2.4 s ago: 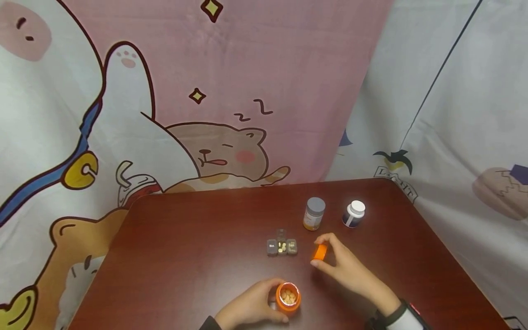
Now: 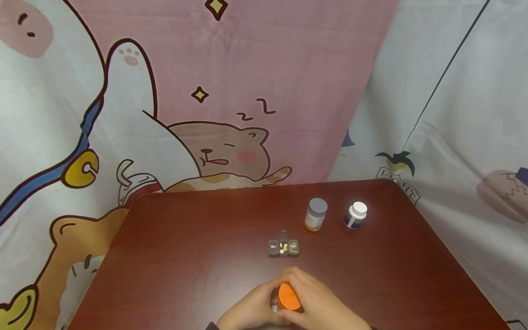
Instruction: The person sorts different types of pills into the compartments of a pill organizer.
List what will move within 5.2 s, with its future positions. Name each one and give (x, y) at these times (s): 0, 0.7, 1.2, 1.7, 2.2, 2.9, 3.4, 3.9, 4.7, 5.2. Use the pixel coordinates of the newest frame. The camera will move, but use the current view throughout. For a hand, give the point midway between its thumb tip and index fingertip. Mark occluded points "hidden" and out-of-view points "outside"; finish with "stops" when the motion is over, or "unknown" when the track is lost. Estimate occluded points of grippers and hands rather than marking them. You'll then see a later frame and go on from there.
orange pill bottle: (287, 305) (288, 306) (286, 307) (286, 306) (287, 305) (287, 304) (287, 304) (286, 304) (289, 303) (293, 294)
orange bottle cap: (290, 296) (289, 295) (287, 296) (285, 298) (288, 294) (289, 295) (289, 294) (288, 295) (290, 294) (296, 285)
right hand: (276, 303) (295, 300) (278, 301) (267, 301) (292, 298) (280, 303) (287, 297) (289, 297) (288, 300) (292, 292)

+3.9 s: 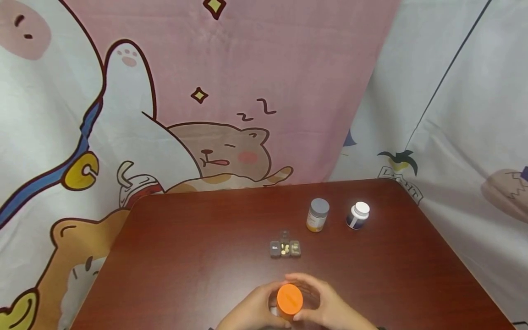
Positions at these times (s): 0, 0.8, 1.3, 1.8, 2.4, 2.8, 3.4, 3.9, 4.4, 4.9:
orange pill bottle: (288, 307) (290, 306) (294, 297) (321, 266) (336, 231) (337, 224) stops
orange bottle cap: (290, 298) (292, 297) (298, 288) (325, 256) (341, 219) (341, 213) stops
left hand: (294, 313) (298, 314) (295, 305) (281, 283) (277, 245) (283, 243) (286, 264) stops
right hand: (291, 299) (290, 302) (294, 294) (321, 260) (339, 223) (340, 215) (340, 215) (339, 214) (338, 214) (322, 229)

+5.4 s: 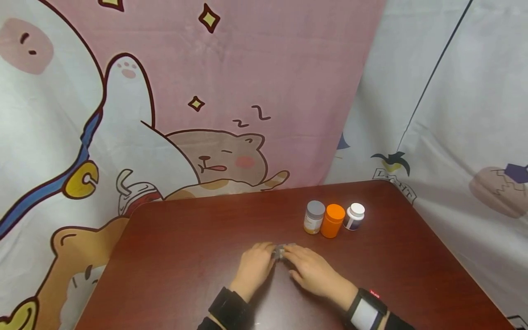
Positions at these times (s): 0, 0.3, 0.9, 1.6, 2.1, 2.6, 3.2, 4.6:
left hand: (274, 256) (273, 260) (272, 259) (272, 256) (274, 256) (273, 254) (270, 234) (256, 258)
right hand: (285, 265) (284, 268) (285, 268) (286, 269) (287, 268) (289, 271) (290, 268) (355, 238)

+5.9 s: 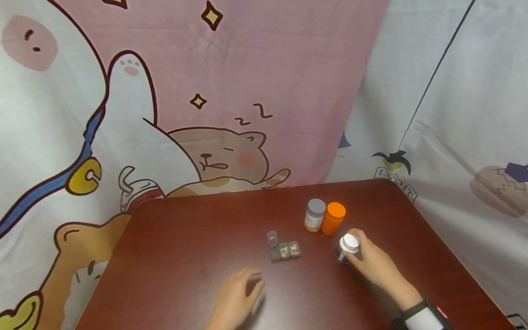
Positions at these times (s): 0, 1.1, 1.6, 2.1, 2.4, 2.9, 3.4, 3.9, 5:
white pill bottle with dark label: (346, 250) (285, 290) (278, 293) (278, 293) (279, 296) (281, 298) stops
white bottle cap: (351, 242) (285, 282) (279, 286) (281, 288) (282, 290) stops
left hand: (261, 281) (278, 293) (286, 293) (287, 299) (289, 304) (288, 298) (287, 301) stops
right hand: (349, 245) (282, 289) (272, 292) (276, 297) (276, 298) (278, 292) (280, 292) (276, 299) (273, 298)

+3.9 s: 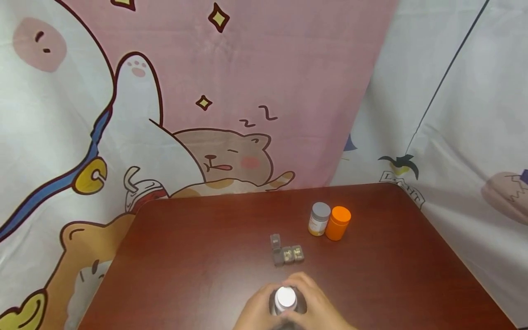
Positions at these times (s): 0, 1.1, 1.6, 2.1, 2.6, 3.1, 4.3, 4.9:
white bottle cap: (285, 297) (284, 298) (284, 295) (285, 297) (285, 295) (285, 296) (286, 297) (303, 282)
right hand: (279, 303) (276, 303) (280, 300) (278, 303) (282, 305) (272, 306) (280, 303) (296, 287)

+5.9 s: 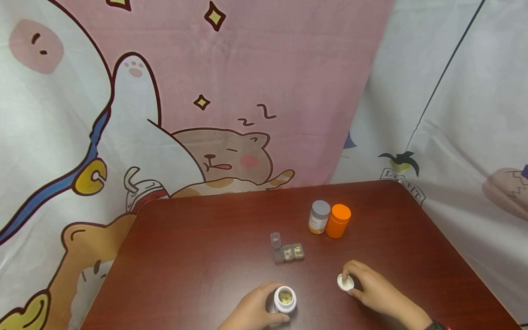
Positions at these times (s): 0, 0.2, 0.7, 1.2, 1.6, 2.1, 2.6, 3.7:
gray translucent pill organizer: (288, 252) (288, 252) (288, 252) (288, 254) (277, 252) stops
white pill bottle with dark label: (285, 301) (285, 301) (285, 302) (282, 299) (295, 258) (293, 249) (289, 249) (283, 249)
left hand: (288, 307) (286, 306) (265, 256) (275, 253) (276, 256) stops
right hand: (347, 292) (344, 288) (296, 295) (279, 302) (290, 263) (289, 253) (286, 251) (283, 250)

